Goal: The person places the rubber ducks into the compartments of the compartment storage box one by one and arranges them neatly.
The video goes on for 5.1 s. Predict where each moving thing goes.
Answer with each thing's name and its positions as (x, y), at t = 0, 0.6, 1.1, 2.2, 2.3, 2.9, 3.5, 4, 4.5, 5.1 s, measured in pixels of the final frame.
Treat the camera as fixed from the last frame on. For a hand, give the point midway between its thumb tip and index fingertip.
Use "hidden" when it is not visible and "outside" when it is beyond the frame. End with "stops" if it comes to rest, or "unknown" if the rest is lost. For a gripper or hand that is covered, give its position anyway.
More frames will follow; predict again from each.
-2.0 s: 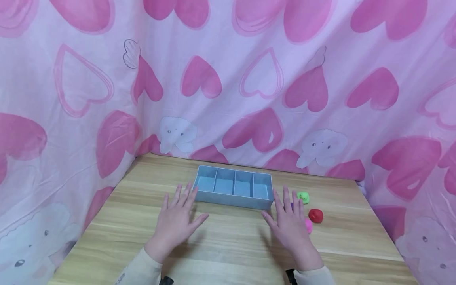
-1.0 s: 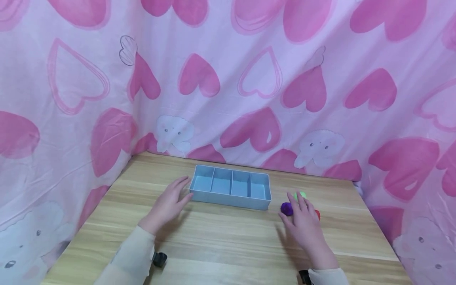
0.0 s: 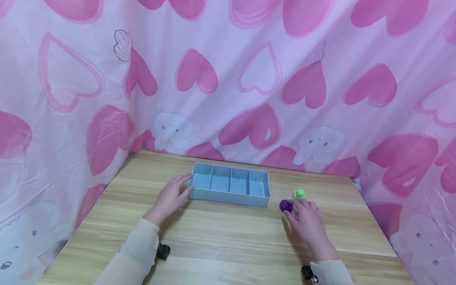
purple rubber duck: (286, 206) (286, 206) (286, 205) (282, 198) (281, 195) (270, 184) (246, 180) (234, 179) (225, 179) (213, 175)
right hand: (289, 207) (286, 206) (287, 205) (283, 199) (282, 196) (271, 185) (247, 182) (234, 181) (224, 180) (212, 177)

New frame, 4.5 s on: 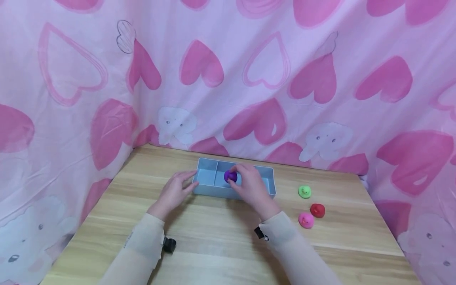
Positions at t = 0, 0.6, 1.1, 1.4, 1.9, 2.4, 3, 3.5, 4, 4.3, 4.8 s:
purple rubber duck: (230, 177) (219, 172) (211, 170) (209, 170) (207, 173) stops
right hand: (229, 178) (217, 174) (209, 171) (207, 172) (204, 174) (205, 176) (204, 177) (205, 173) (212, 171) (218, 174) (227, 176)

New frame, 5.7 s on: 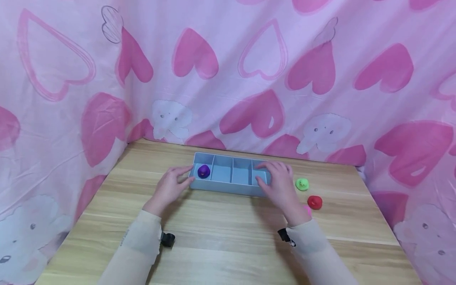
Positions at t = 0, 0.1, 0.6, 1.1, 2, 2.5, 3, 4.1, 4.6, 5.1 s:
pink rubber duck: (308, 211) (308, 211) (308, 211) (308, 211) (308, 211) (304, 211) (304, 211) (297, 198) (291, 192) (278, 185)
right hand: (257, 173) (262, 174) (281, 182) (295, 194) (306, 207) (304, 211) (304, 211) (298, 199) (292, 193) (278, 186)

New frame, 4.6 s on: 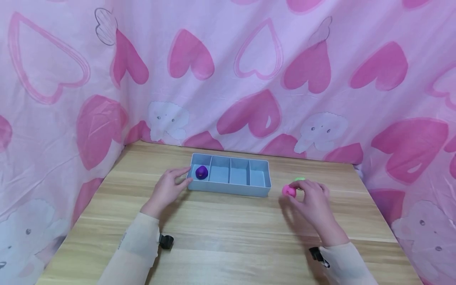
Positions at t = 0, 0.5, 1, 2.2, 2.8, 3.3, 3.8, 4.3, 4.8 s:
pink rubber duck: (289, 192) (275, 185) (265, 182) (238, 169) (224, 167) (221, 170) (219, 171) stops
right hand: (289, 193) (275, 186) (265, 182) (236, 170) (222, 169) (218, 171) stops

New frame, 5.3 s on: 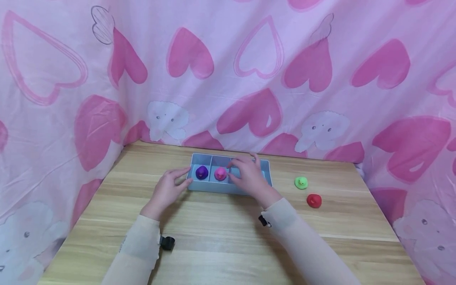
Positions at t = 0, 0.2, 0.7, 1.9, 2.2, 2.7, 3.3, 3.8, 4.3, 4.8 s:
green rubber duck: (301, 183) (301, 183) (301, 183) (301, 183) (301, 183) (302, 182) (301, 181) (298, 178) (289, 170) (274, 161)
right hand: (228, 172) (236, 171) (256, 169) (297, 177) (301, 179) (303, 181) (302, 181) (299, 178) (290, 169) (274, 162)

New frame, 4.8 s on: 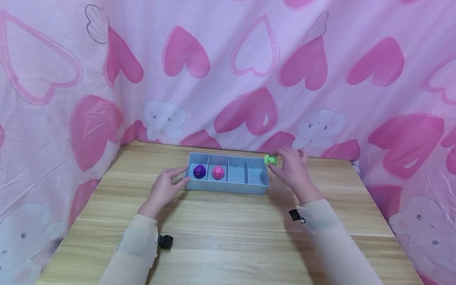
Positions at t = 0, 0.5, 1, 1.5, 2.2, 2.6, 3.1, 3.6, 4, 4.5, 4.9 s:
green rubber duck: (270, 160) (255, 162) (241, 164) (238, 168) (236, 172) stops
right hand: (271, 161) (255, 163) (239, 165) (236, 169) (234, 172) (235, 174) (237, 168) (262, 169) (280, 172) (297, 180) (309, 193)

